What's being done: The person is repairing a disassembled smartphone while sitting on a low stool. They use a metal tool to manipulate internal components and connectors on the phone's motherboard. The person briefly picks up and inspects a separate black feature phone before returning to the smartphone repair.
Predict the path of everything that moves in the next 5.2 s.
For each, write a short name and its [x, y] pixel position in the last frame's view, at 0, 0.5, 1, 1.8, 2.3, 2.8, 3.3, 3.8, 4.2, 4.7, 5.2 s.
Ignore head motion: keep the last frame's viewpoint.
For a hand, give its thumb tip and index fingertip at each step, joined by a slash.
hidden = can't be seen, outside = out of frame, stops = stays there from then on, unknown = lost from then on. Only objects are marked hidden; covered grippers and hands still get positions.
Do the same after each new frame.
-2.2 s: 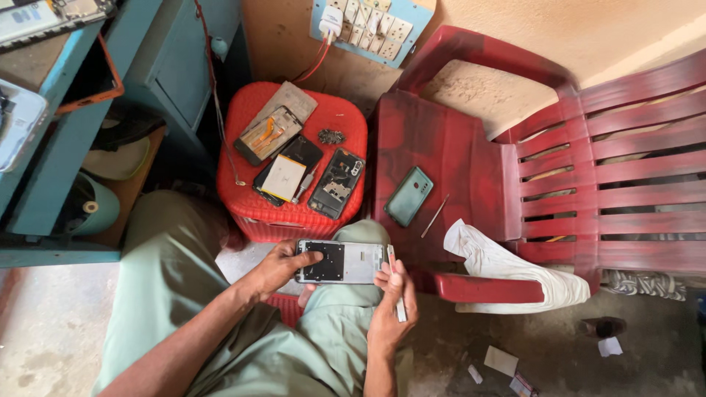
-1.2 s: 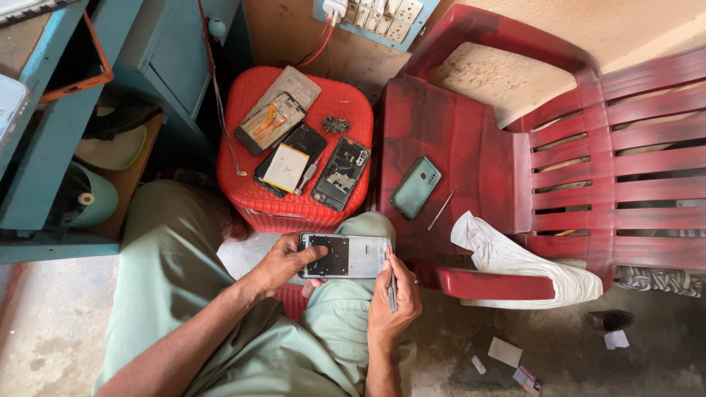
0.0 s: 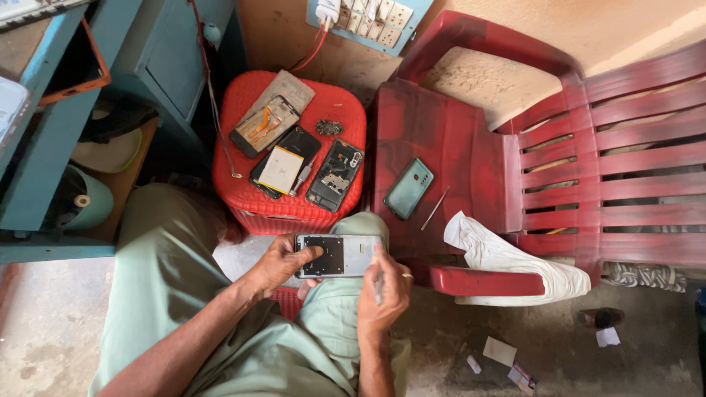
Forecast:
metal tweezers: [378, 276] [368, 277] [351, 276] [356, 272] [365, 273] [363, 273] [363, 271] [362, 271] [376, 272] [369, 275] [349, 278]
left hand: [319, 250]/[322, 256] [318, 251]/[323, 257] [321, 251]/[326, 256] [321, 247]/[324, 250] [318, 248]/[322, 251] [343, 242]/[330, 233] [334, 240]/[324, 237] [336, 240]/[326, 238] [334, 239]/[329, 236] [306, 231]/[305, 228] [316, 248]/[318, 254]
right hand: [378, 261]/[379, 245] [364, 262]/[367, 249] [348, 261]/[348, 248] [357, 259]/[357, 243] [360, 252]/[363, 244] [359, 256]/[361, 243] [359, 255]/[361, 242] [358, 255]/[362, 242] [373, 259]/[373, 244] [364, 260]/[370, 246] [343, 266]/[346, 250]

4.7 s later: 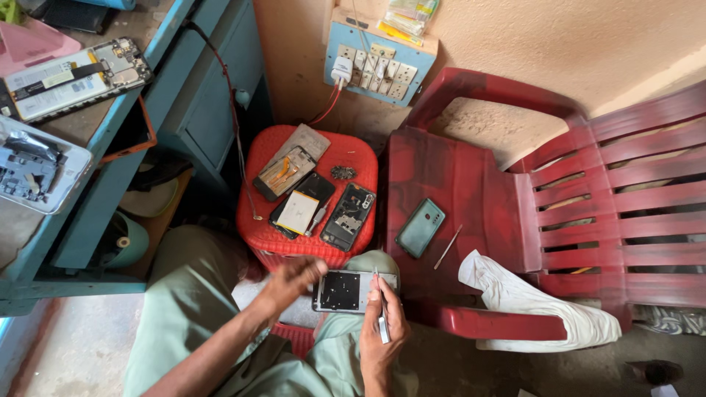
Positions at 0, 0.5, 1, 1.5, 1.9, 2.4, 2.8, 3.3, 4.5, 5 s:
disassembled silver smartphone frame: [356, 292] [354, 291] [355, 293] [355, 295] [354, 296] [354, 295] [354, 294] [352, 292] [325, 296] [351, 278]
metal tweezers: [381, 308] [359, 311] [356, 310] [365, 312] [345, 315] [352, 314] [354, 314] [372, 310] [357, 308] [376, 301]
left hand: [321, 265]/[320, 262] [330, 281]/[332, 287] [332, 281]/[334, 286] [330, 284]/[334, 287] [331, 285]/[334, 287] [330, 284]/[330, 288] [330, 284]/[332, 285] [326, 283]/[328, 279] [325, 271]/[318, 267] [340, 274]/[335, 264]
right hand: [375, 293]/[380, 278] [354, 299]/[356, 283] [351, 297]/[354, 285] [363, 299]/[364, 284] [340, 303]/[343, 288] [350, 301]/[350, 290] [350, 302]/[352, 288] [370, 293]/[371, 278] [356, 287]/[359, 274] [379, 289]/[379, 276]

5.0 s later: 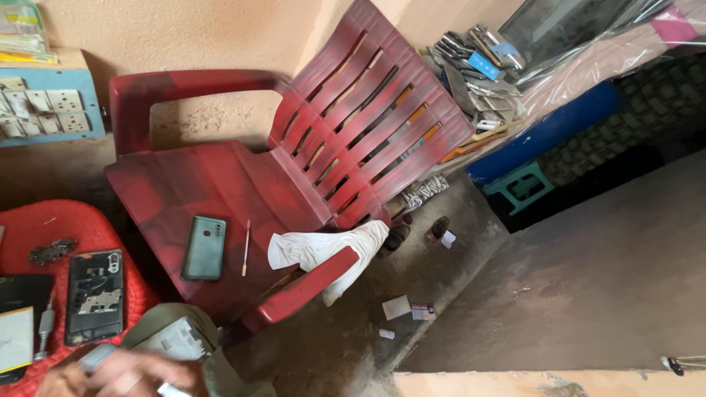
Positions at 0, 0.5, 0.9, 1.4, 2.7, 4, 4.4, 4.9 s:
disassembled silver smartphone frame: [154, 355] [162, 371] [143, 375] [126, 393] [121, 383] [128, 377] stops
metal tweezers: [141, 375] [158, 359] [167, 357] [161, 386] [153, 373] [140, 369] [136, 364] [137, 364]
black feature phone: hidden hidden hidden hidden hidden outside outside [4, 386]
left hand: [135, 361]/[124, 355] [130, 361]/[123, 352] [105, 364]/[115, 349] outside [153, 357]/[136, 345] outside outside [16, 394]/[17, 353]
right hand: [135, 360]/[131, 346] [147, 352]/[137, 347] [157, 348]/[149, 335] [135, 336]/[133, 321] [132, 361]/[130, 343] [121, 363]/[121, 346] [119, 361]/[119, 344] [120, 359]/[117, 341]

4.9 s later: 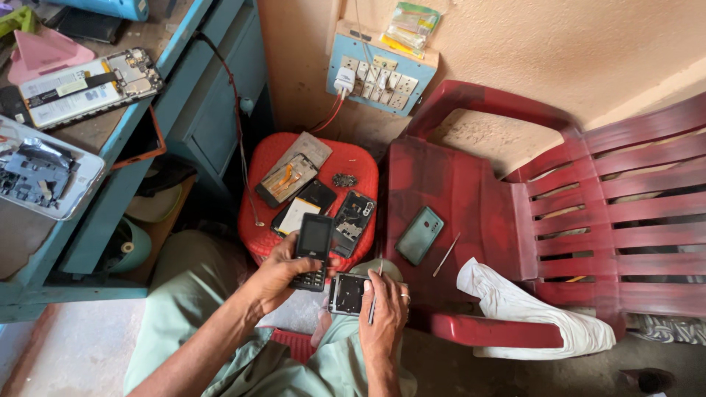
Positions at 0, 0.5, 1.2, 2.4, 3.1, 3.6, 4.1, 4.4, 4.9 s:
black feature phone: [312, 253] [315, 253] [315, 247] [318, 245] [318, 242] [316, 235] [311, 228] [306, 225] [303, 225]
left hand: [318, 264]/[322, 236] [321, 272]/[320, 224] [322, 265]/[317, 215] [323, 263]/[320, 212] [306, 254]/[318, 211] [305, 254]/[316, 204] [300, 240]/[307, 198] [294, 234]/[307, 194] [290, 238]/[306, 192]

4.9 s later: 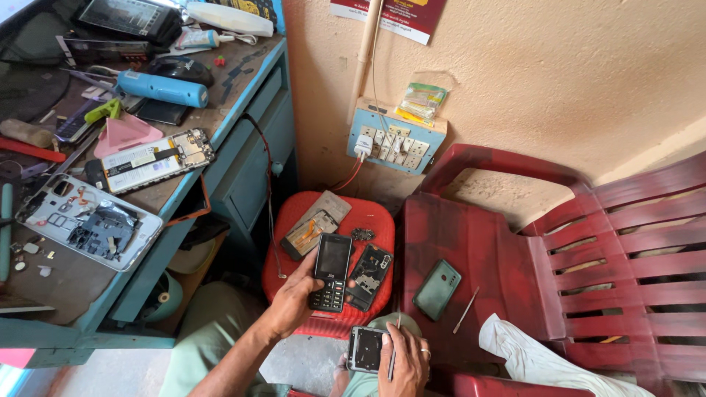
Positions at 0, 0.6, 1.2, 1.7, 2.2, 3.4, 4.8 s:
black feature phone: [330, 273] [328, 276] [317, 264] [316, 260] [315, 262] [312, 259] [297, 266]
left hand: [319, 286]/[334, 243] [333, 291]/[328, 244] [327, 281]/[317, 232] [324, 277]/[316, 227] [322, 279]/[313, 228] [320, 277]/[313, 230] [296, 259]/[322, 249]

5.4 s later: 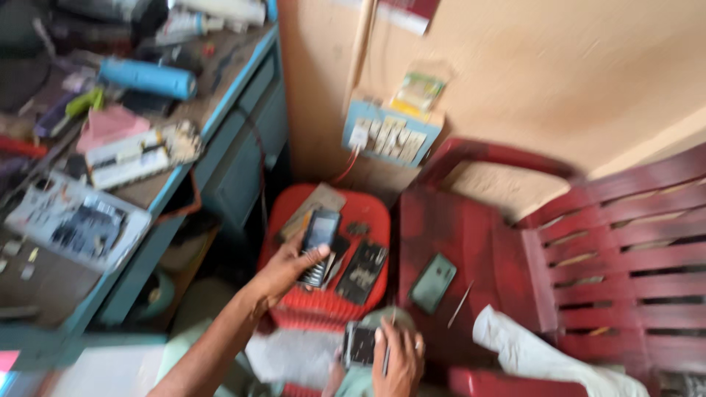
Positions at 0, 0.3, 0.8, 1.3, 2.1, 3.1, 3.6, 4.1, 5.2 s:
disassembled silver smartphone frame: [383, 347] [377, 365] [376, 363] [382, 357] [387, 349] stops
metal tweezers: [387, 347] [385, 354] [383, 355] [389, 355] [368, 369] stops
black feature phone: [318, 248] [350, 213] [355, 218] stops
left hand: [323, 248]/[322, 230] [349, 220]/[354, 195] [357, 216]/[363, 207] [350, 264]/[351, 261] [359, 352]/[364, 330] [357, 353]/[364, 327] [357, 353]/[366, 327] [358, 354]/[365, 327] [358, 348]/[365, 321]
right hand: [379, 332]/[384, 318] [374, 347]/[381, 332] [374, 351]/[380, 336] [383, 344]/[388, 327] [358, 354]/[361, 338] stops

